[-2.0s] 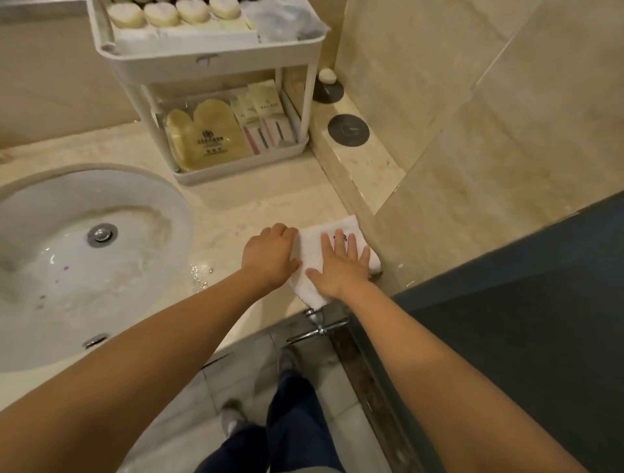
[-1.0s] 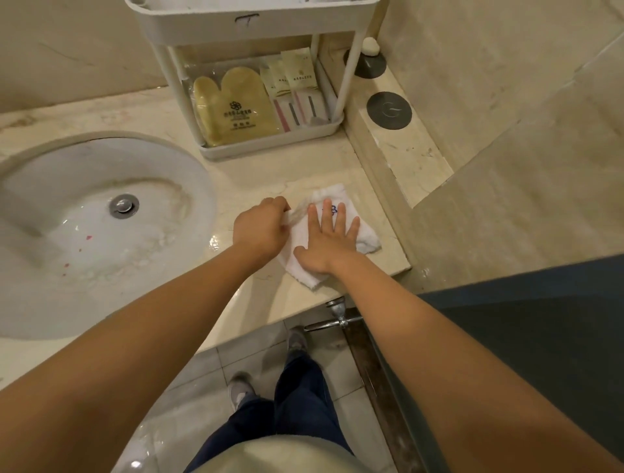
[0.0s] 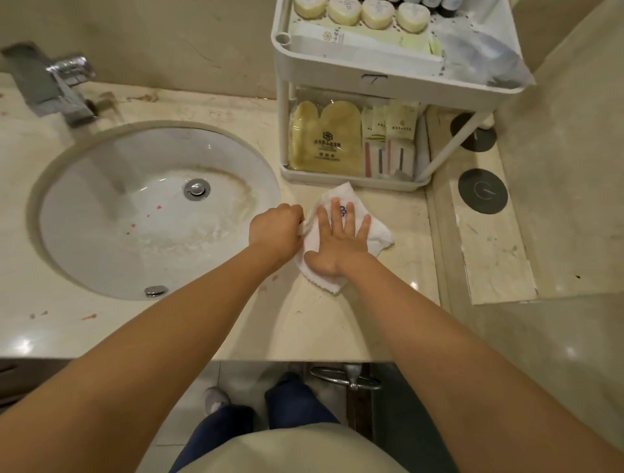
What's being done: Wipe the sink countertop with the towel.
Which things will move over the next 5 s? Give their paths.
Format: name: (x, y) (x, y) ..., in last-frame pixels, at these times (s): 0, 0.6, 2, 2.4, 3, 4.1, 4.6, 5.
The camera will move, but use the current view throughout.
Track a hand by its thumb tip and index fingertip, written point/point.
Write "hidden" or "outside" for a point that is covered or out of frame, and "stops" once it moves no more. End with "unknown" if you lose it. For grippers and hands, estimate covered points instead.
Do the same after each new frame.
white towel with blue logo: (339, 235) (289, 285) (6, 309) outside outside outside outside outside
left hand: (294, 228)/(295, 225) (240, 290)/(234, 282) outside outside outside outside outside outside
right hand: (306, 251)/(322, 207) (257, 305)/(263, 257) outside outside outside outside outside outside

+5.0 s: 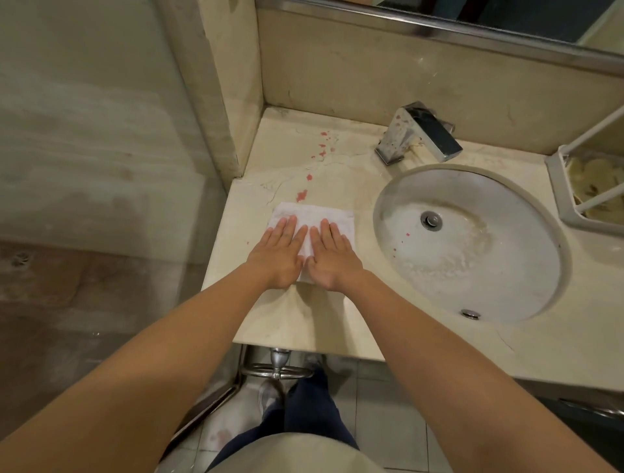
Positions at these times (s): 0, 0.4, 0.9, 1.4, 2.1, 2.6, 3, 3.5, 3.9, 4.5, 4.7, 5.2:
white towel with blue logo: (310, 240) (325, 190) (332, 145) (332, 137) (295, 195) (259, 244) (268, 275) (328, 295) (346, 293) (362, 244) (368, 226) (374, 217)
left hand: (303, 253)/(302, 223) (316, 202)/(316, 176) (323, 155)/(325, 133) (322, 146)/(326, 125) (283, 206)/(287, 180) (247, 259)/(245, 228) (257, 293)/(257, 258) (318, 313)/(321, 276) (336, 309)/(340, 275) (359, 258)/(361, 228) (366, 238)/(367, 211) (375, 226)/(372, 199)
right hand: (306, 253)/(317, 225) (318, 202)/(327, 177) (326, 156)/(336, 136) (326, 148)/(336, 127) (293, 210)/(299, 180) (259, 259)/(260, 225) (272, 295)/(270, 255) (331, 316)/(334, 275) (346, 316)/(351, 276) (367, 264)/(369, 229) (374, 242)/(379, 209) (384, 221)/(385, 211)

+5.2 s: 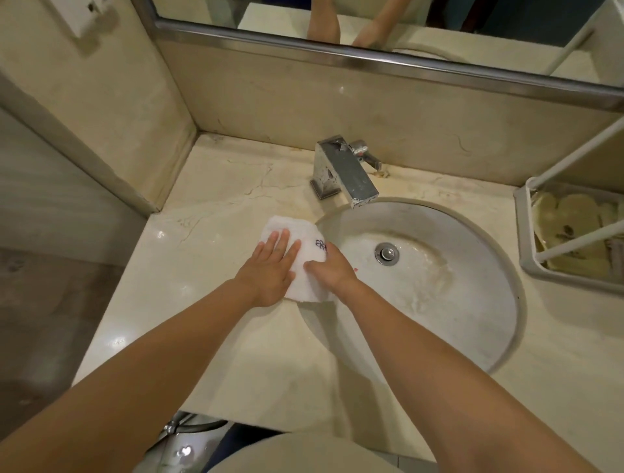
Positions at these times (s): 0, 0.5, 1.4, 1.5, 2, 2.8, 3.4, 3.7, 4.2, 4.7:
white towel with blue logo: (296, 257) (306, 247) (380, 212) (389, 205) (419, 185) (462, 194) (471, 195) (474, 193) (475, 210) (460, 285)
left hand: (293, 268)/(295, 237) (304, 257)/(306, 227) (376, 224)/(367, 197) (386, 216)/(378, 191) (417, 190)/(407, 171) (456, 200)/(456, 178) (450, 228)/(466, 183) (450, 212)/(467, 185) (444, 224)/(465, 209) (439, 266)/(465, 247)
right hand: (306, 263)/(315, 249) (328, 260)/(327, 233) (405, 216)/(395, 191) (417, 211)/(406, 185) (448, 192)/(438, 168) (476, 227)/(474, 186) (470, 223)/(481, 184) (477, 220)/(478, 190) (486, 235)/(472, 222) (480, 285)/(473, 268)

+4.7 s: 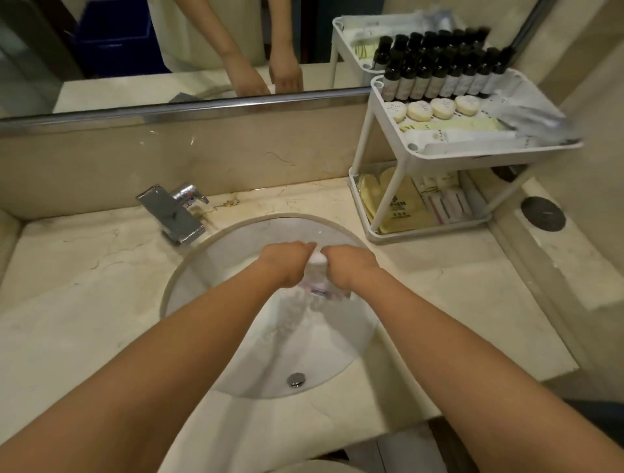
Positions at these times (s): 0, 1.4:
white towel with blue logo: (318, 275) (506, 272)
left hand: (295, 265)/(313, 241) (494, 265)/(489, 250)
right hand: (330, 269)/(324, 257) (521, 276)/(510, 262)

